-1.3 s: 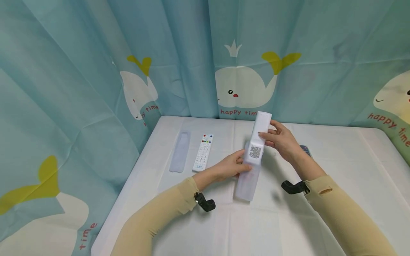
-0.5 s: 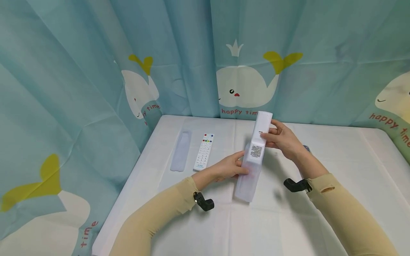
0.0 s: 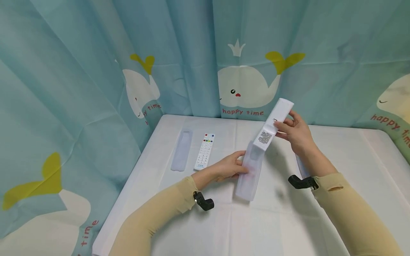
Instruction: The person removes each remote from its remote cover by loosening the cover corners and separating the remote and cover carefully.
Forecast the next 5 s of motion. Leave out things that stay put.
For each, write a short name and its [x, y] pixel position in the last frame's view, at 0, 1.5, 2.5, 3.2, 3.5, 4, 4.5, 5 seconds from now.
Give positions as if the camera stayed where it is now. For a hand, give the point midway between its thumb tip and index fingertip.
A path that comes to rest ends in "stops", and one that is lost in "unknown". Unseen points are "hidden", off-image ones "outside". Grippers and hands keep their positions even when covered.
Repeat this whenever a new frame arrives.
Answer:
white remote control: [273, 125] [271, 127] [264, 132] [260, 135] [255, 139] [247, 146] [246, 153] [246, 154]
long translucent remote cover: [250, 171] [244, 169] [238, 165] [233, 161] [229, 160] [224, 158] [223, 156] [224, 151]
left hand: [249, 162] [243, 159] [236, 156] [231, 151] [227, 150] [220, 148] [220, 146] [221, 142]
right hand: [280, 115] [273, 124] [267, 132] [263, 137] [258, 139] [252, 148] [250, 154] [251, 154]

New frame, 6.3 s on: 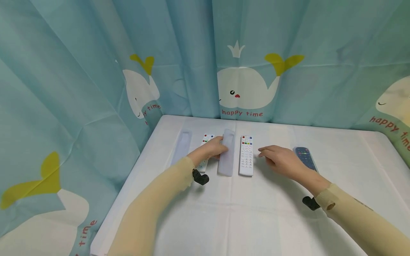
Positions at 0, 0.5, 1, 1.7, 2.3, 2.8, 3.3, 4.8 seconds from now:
black remote control: [306, 161] [306, 161] [306, 161] [306, 161] [306, 161] [301, 167] [300, 168] [276, 159]
short translucent remote cover: [306, 161] [306, 161] [306, 161] [306, 161] [306, 161] [304, 167] [304, 167] [279, 158]
left hand: [226, 144] [225, 144] [240, 142] [273, 163] [295, 169] [301, 168] [304, 172] [279, 157]
right hand: [264, 158] [271, 155] [283, 147] [307, 144] [316, 154] [317, 161] [315, 164] [288, 156]

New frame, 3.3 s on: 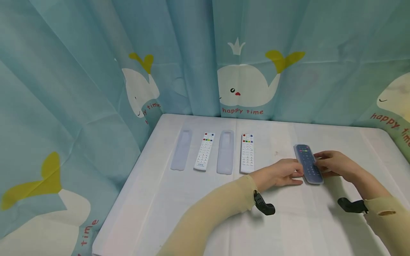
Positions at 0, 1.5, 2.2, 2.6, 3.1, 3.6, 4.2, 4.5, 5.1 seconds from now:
black remote control: [308, 164] [283, 156] [269, 160] [264, 162] [265, 167] [266, 170] stops
short translucent remote cover: [308, 164] [283, 156] [269, 160] [264, 162] [265, 167] [266, 170] stops
left hand: [305, 169] [280, 155] [263, 160] [258, 162] [257, 167] [257, 168] [257, 170] [257, 171] [254, 173]
right hand: [316, 161] [289, 153] [271, 159] [267, 163] [265, 167] [265, 169] [266, 171] stops

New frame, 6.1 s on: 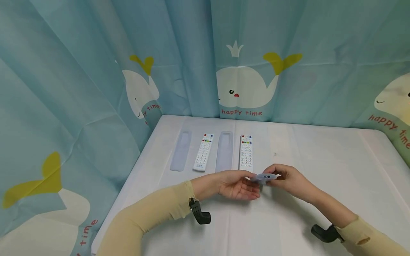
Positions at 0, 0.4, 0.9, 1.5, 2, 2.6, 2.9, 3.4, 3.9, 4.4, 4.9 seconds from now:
black remote control: [263, 178] [263, 188] [264, 196] [265, 189] [269, 172] [275, 165] stops
short translucent remote cover: [263, 178] [263, 188] [264, 196] [265, 189] [269, 173] [274, 167] stops
left hand: [257, 184] [258, 190] [261, 197] [260, 192] [264, 175] [270, 167] [274, 161] [276, 156] stops
right hand: [266, 180] [268, 177] [268, 187] [270, 179] [277, 167] [284, 161] [283, 161] [285, 151] [284, 152] [285, 149] [286, 146]

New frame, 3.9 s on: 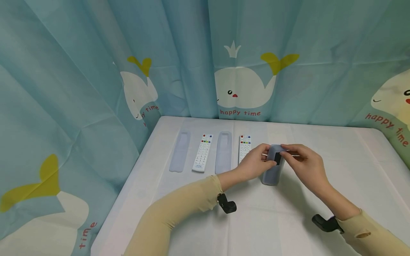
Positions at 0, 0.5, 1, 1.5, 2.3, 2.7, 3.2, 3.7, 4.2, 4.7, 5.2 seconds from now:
left hand: [276, 156] [275, 156] [276, 157] [276, 157] [277, 158] [277, 159] [276, 157] [272, 148] [270, 148] [268, 154] [265, 163]

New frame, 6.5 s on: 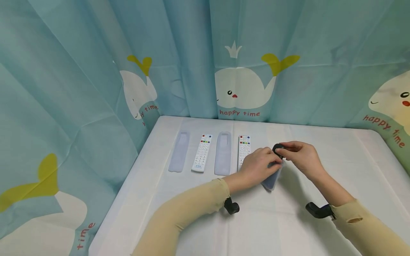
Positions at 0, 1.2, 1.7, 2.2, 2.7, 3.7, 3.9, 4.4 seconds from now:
left hand: [282, 166] [268, 158] [268, 162] [265, 165] [282, 165] [273, 167] [266, 162] [266, 165]

